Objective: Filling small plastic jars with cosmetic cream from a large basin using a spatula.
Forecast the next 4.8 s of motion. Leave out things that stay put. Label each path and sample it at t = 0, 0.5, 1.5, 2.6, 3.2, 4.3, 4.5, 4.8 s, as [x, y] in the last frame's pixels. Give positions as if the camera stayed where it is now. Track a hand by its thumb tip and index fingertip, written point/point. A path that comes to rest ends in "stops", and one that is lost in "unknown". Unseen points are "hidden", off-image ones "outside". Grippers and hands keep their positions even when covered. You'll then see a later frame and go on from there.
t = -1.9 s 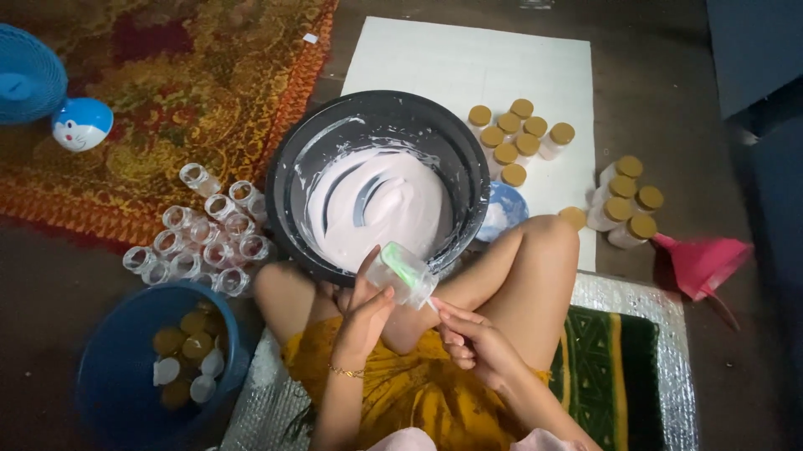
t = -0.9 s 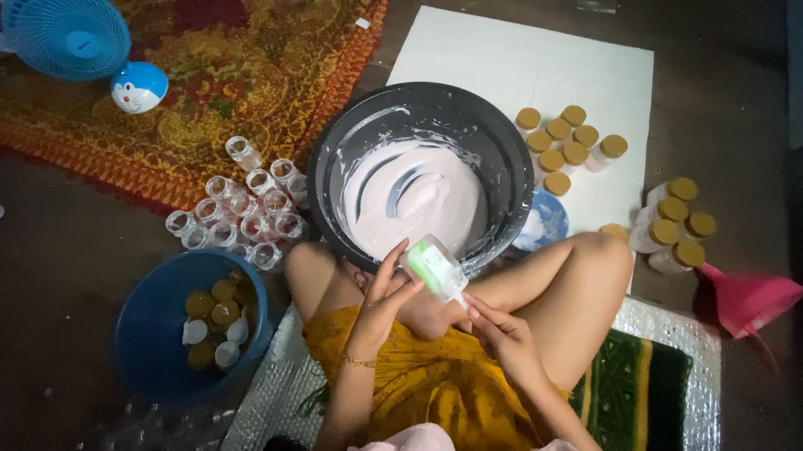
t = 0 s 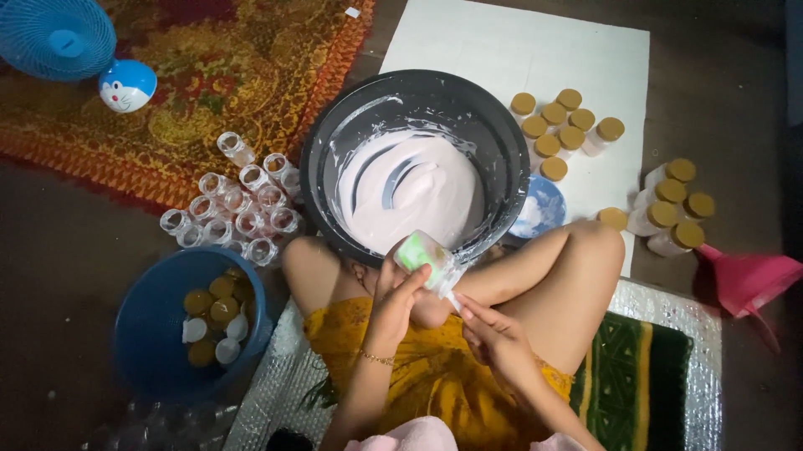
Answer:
clear plastic jar: [427, 262] [432, 265] [382, 262] [404, 261] [417, 275] [430, 263] [429, 266] [427, 271]
green spatula with white handle: [430, 269] [439, 270] [428, 282] [413, 275] [414, 291] [435, 272] [426, 276] [430, 277]
left hand: [425, 275]/[417, 241] [420, 288]/[413, 240] [369, 255]/[374, 236] [389, 259]/[387, 234] [396, 295]/[389, 249] [405, 274]/[407, 240] [415, 277]/[407, 241] [411, 285]/[407, 244]
right hand: [470, 317]/[456, 298] [479, 309]/[459, 295] [479, 321]/[458, 304] [458, 316]/[445, 294] [460, 324]/[442, 310] [471, 313]/[454, 297] [466, 317]/[448, 301] [472, 322]/[454, 305]

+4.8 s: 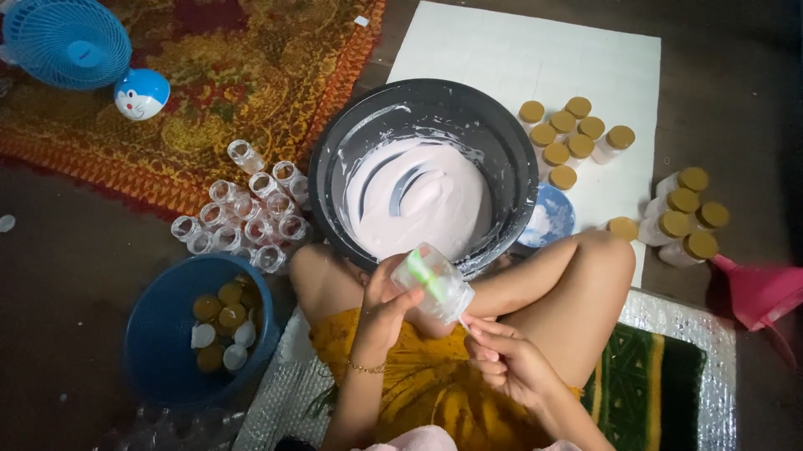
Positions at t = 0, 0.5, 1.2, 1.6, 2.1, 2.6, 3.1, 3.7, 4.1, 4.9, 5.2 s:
clear plastic jar: [433, 283] [431, 278] [436, 277] [435, 277] [437, 275] [432, 285] [435, 278] [428, 294] [347, 257] [304, 270] [299, 274]
green spatula with white handle: [435, 288] [434, 285] [442, 285] [438, 285] [445, 281] [436, 296] [440, 287] [435, 300] [431, 277] [438, 238] [462, 219]
left hand: [417, 297]/[413, 256] [427, 291]/[417, 250] [421, 301]/[417, 250] [429, 292]/[420, 250] [423, 299]/[416, 247] [422, 302]/[415, 250] [423, 298]/[417, 249] [420, 319]/[413, 251] [342, 275]/[339, 241] [281, 285]/[299, 245] [274, 287]/[291, 246]
right hand: [478, 335]/[460, 317] [476, 327]/[458, 312] [484, 330]/[464, 314] [483, 325]/[465, 313] [488, 324]/[470, 311] [478, 338]/[458, 316] [481, 330]/[461, 316] [477, 346]/[457, 325] [475, 320]/[461, 304] [478, 243]/[471, 242] [492, 211]/[494, 219]

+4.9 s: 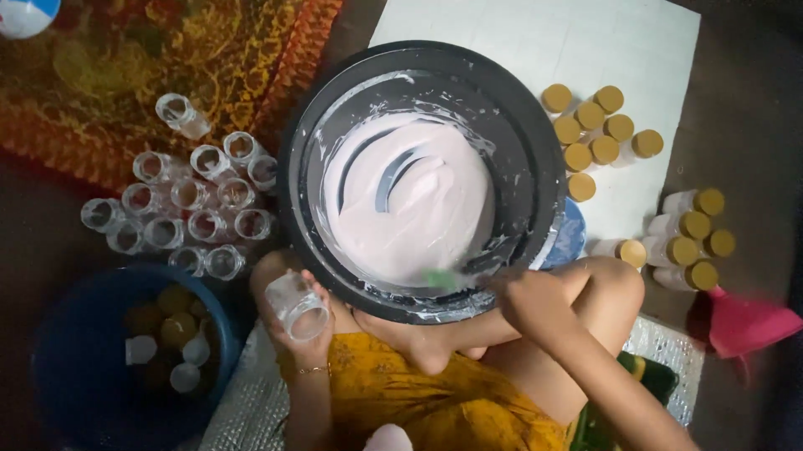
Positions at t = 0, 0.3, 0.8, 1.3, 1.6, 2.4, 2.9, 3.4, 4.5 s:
clear plastic jar: [296, 307] [289, 308] [292, 309] [293, 312] [291, 312] [289, 311] [290, 305] [301, 298] [279, 195]
green spatula with white handle: [454, 279] [479, 250] [437, 267] [440, 276] [477, 257] [475, 258] [474, 249] [485, 240] [485, 247]
left hand: [271, 330]/[288, 272] [261, 328]/[277, 270] [266, 325]/[278, 270] [265, 327]/[278, 271] [265, 330]/[276, 272] [262, 329]/[275, 272] [262, 322]/[279, 271] [272, 318]/[297, 273] [254, 215]/[260, 204]
right hand: [501, 294]/[491, 289] [513, 247]/[513, 256] [475, 275]/[462, 275] [485, 275]/[470, 274] [517, 256]/[510, 253] [492, 229]/[494, 234] [510, 249]/[512, 253] [525, 266]/[522, 250] [509, 293]/[514, 282]

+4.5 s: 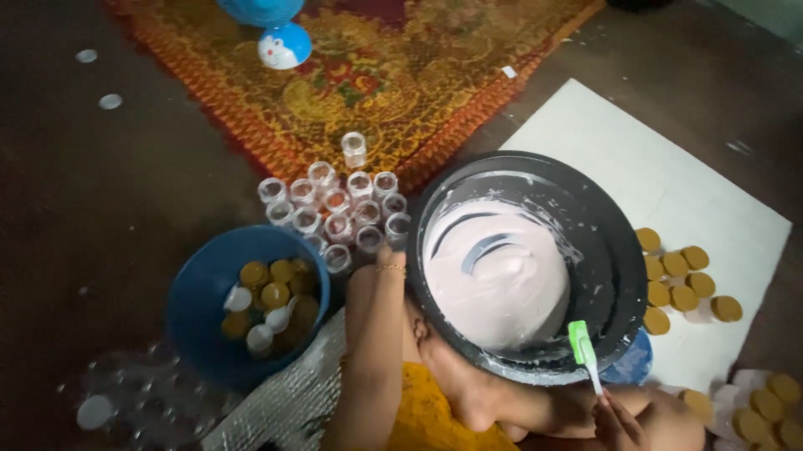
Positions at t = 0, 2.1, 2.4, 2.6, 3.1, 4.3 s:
green spatula with white handle: [585, 352] [642, 345] hidden hidden hidden hidden
clear plastic jar of cream: [649, 322] [730, 334] [726, 369] [661, 385] [632, 427] [303, 318]
gold jar lid: [656, 321] [753, 343] [763, 396] [698, 390] outside [367, 291]
right hand: [605, 406]/[614, 397] [744, 329]/[739, 343] [777, 391]/[748, 362] [706, 393]/[685, 373] outside [362, 322]/[364, 273]

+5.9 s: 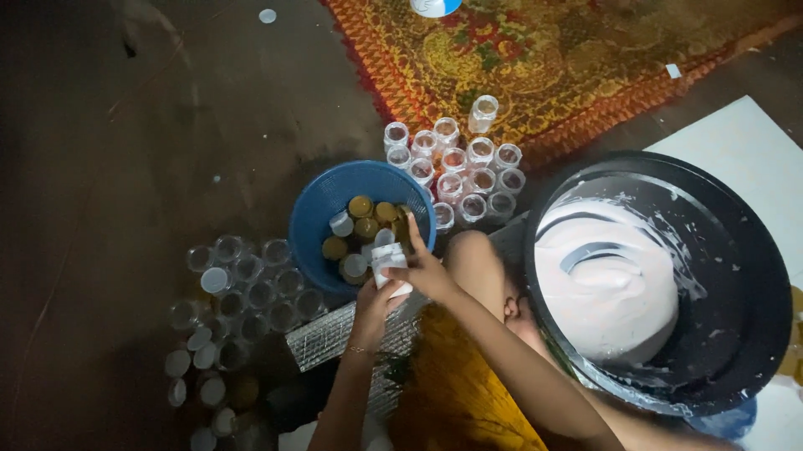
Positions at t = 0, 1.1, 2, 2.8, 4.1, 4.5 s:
green spatula with white handle: hidden hidden outside [798, 429] [735, 384] [743, 396]
clear plastic jar of cream: [391, 269] [475, 313] [501, 317] [680, 307] [676, 328] [688, 324]
left hand: [404, 277]/[394, 271] [491, 329]/[484, 311] [509, 338]/[508, 313] [685, 276]/[687, 282] [696, 311]/[681, 301] [698, 310]/[686, 304]
right hand: [380, 272]/[404, 215] [718, 414]/[714, 412] outside outside [765, 442]/[753, 414] outside/[772, 434]

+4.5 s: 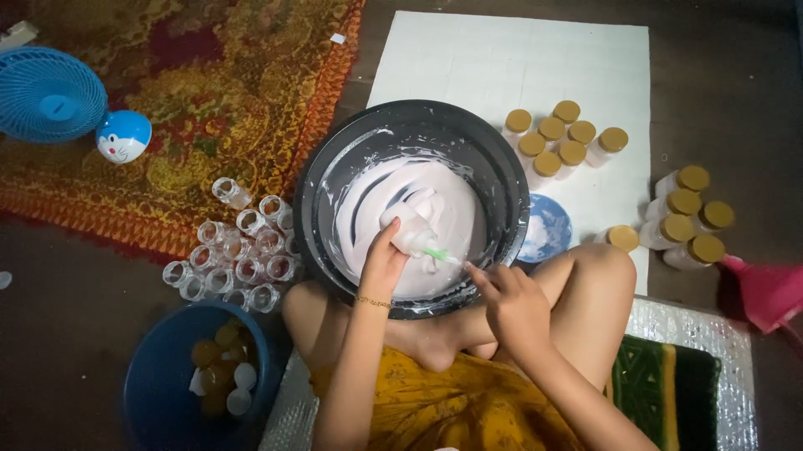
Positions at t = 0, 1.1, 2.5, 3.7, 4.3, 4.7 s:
green spatula with white handle: [444, 257] [434, 263] [431, 268] [445, 271] [432, 254] [432, 273]
clear plastic jar of cream: [409, 231] [400, 234] [401, 250] [380, 245] [391, 244] [400, 245]
left hand: [397, 220]/[403, 216] [395, 220]/[390, 220] [387, 240]/[393, 235] [358, 239]/[373, 231] [369, 240]/[378, 235] [375, 242]/[378, 235]
right hand: [490, 292]/[468, 268] [487, 289]/[469, 272] [470, 297]/[454, 279] [494, 317]/[472, 288] [477, 290]/[455, 268] [462, 303]/[449, 289]

